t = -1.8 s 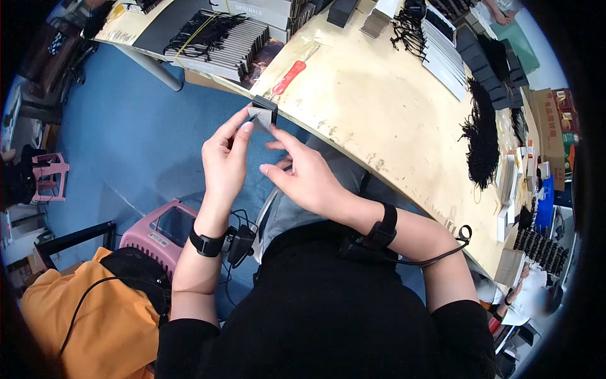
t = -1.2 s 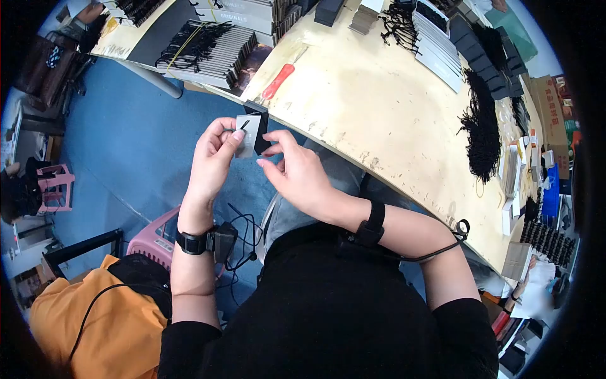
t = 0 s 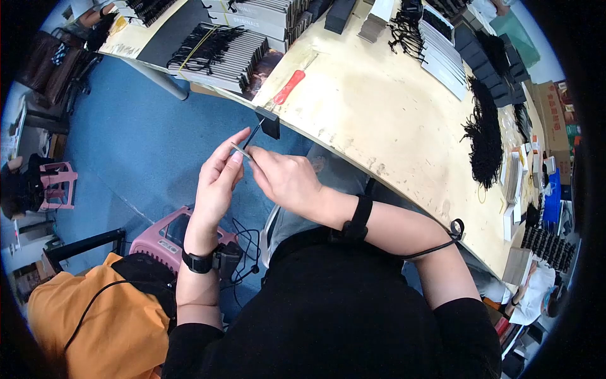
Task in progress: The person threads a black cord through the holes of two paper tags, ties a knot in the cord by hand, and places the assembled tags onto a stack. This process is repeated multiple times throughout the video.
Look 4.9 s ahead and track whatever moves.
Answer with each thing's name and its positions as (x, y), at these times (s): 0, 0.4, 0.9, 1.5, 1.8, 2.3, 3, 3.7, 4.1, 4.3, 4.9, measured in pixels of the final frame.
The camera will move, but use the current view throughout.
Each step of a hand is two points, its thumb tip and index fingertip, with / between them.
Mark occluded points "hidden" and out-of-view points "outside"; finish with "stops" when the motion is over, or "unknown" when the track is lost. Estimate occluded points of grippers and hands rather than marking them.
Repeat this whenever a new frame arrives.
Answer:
pair of gray and black paper tags: (241, 151) (238, 153) (286, 149) (440, 148) (484, 172) (497, 157) (495, 137) (513, 165) (479, 146) (466, 151) (483, 178)
black cord: (251, 136) (247, 138) (299, 129) (439, 147) (458, 146) (473, 143) (479, 138) (507, 133) (522, 143) (537, 144) (449, 116)
left hand: (240, 153)/(245, 133) (233, 155)/(240, 145) (286, 155)/(295, 140) (454, 152)/(454, 143) (471, 138)/(470, 133) (489, 129)/(488, 124) (493, 149)/(490, 142) (495, 143)/(523, 120) (490, 169)/(496, 132) (475, 173)/(483, 151) (494, 120)/(490, 139)
right hand: (256, 165)/(257, 156) (253, 137)/(247, 145) (310, 126)/(294, 125) (487, 150)/(474, 147) (515, 160)/(508, 163) (513, 159)/(508, 138) (490, 154)/(500, 143) (536, 146)/(527, 137) (559, 140)/(551, 132) unknown

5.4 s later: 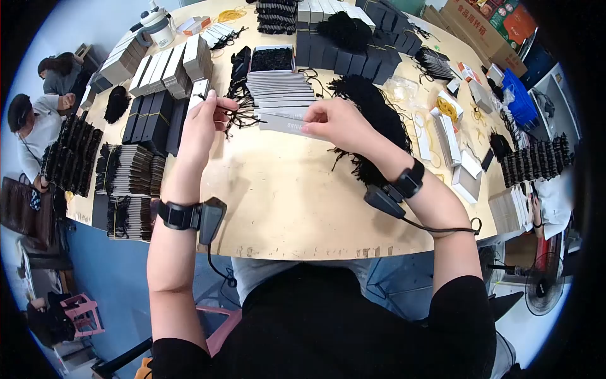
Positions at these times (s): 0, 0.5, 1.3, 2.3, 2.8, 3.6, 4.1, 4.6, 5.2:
black cord: hidden hidden (388, 95) (228, 201) (223, 194) (242, 191) (242, 206) (246, 222) (254, 226)
small black safety pin: hidden hidden hidden hidden hidden hidden (274, 49) (234, 192) (253, 227)
left hand: (214, 94)/(231, 105) (241, 128)/(234, 117) (283, 172)/(282, 163) (201, 178)/(215, 180) (210, 177)/(228, 178) (182, 196)/(192, 182) (188, 207)/(199, 199) (217, 224)/(222, 217) (250, 235)/(246, 230)
right hand: (304, 131)/(308, 128) (301, 125)/(303, 118) (391, 96)/(393, 101) (247, 205)/(251, 202) (237, 209)/(247, 205) (273, 69)/(278, 66) (274, 46)/(274, 48) (242, 200)/(246, 175) (266, 234)/(268, 223)

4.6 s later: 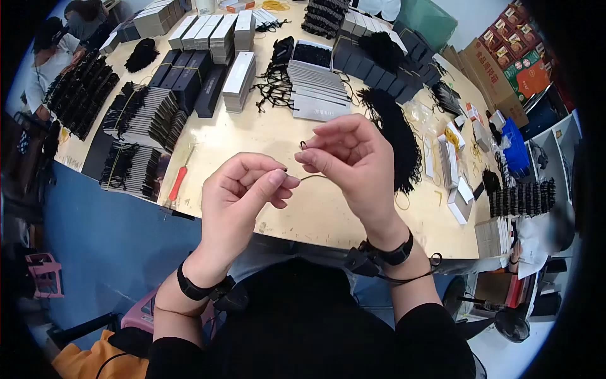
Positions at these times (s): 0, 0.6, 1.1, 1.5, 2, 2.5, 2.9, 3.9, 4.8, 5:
black cord: (309, 177) (313, 184) (313, 186) (321, 194) (330, 205) (318, 212) (324, 214) (319, 188) (351, 179) (356, 185)
small black safety pin: (303, 145) (318, 181) (316, 185) hidden hidden hidden hidden hidden hidden hidden
left hand: (278, 173)/(281, 168) (307, 192)/(302, 187) (305, 193)/(299, 184) (311, 201)/(314, 201) (315, 205)/(317, 204) (305, 216)/(311, 208) (308, 205)/(326, 201) (301, 193)/(309, 185) (307, 200)/(302, 187) (304, 181)/(311, 174)
right hand: (311, 154)/(320, 132) (327, 191)/(335, 179) (323, 196)/(330, 186) (330, 210)/(321, 200) (330, 212)/(319, 201) (343, 209)/(334, 195) (339, 202)/(331, 195) (330, 181)/(312, 183) (327, 183)/(335, 176) (334, 184)/(345, 178)

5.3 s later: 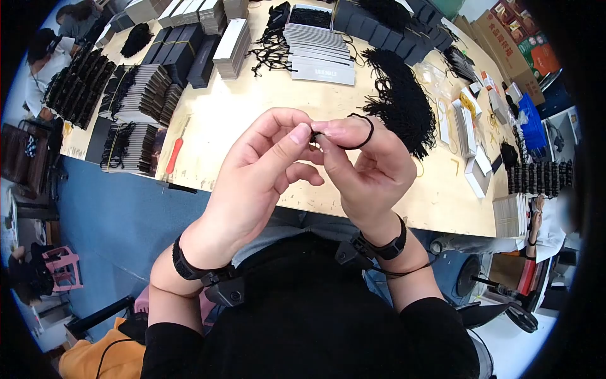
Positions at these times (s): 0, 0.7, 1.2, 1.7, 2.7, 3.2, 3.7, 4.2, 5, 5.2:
black cord: (352, 145) (347, 152) (330, 156) (315, 156) (305, 153) (309, 163) (305, 169) (311, 144) (310, 164) (304, 166)
small black safety pin: hidden hidden (322, 173) (308, 181) hidden hidden hidden hidden hidden hidden
left hand: (298, 124)/(312, 124) (305, 134)/(309, 126) (282, 131)/(287, 130) (292, 147)/(288, 134) (277, 145)/(268, 144) (286, 146)/(288, 135) (291, 143)/(296, 140) (303, 149)/(306, 144) (301, 172)/(298, 162) (299, 166)/(296, 161)
right hand: (322, 144)/(333, 131) (329, 146)/(331, 136) (338, 170)/(352, 159) (332, 151)/(339, 142) (338, 154)/(344, 148) (319, 159)/(316, 149) (312, 157)/(310, 151) (315, 145)/(320, 135) (329, 147)/(318, 144) (314, 152)/(305, 148)

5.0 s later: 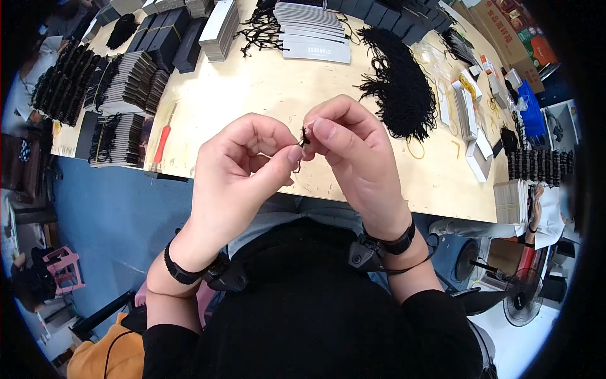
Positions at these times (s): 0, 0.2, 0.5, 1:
black cord: (303, 145) (296, 147) (295, 156) (297, 162)
right hand: (324, 125)/(312, 122) (307, 130)/(297, 126) (313, 134)/(300, 129) (303, 130)/(291, 129)

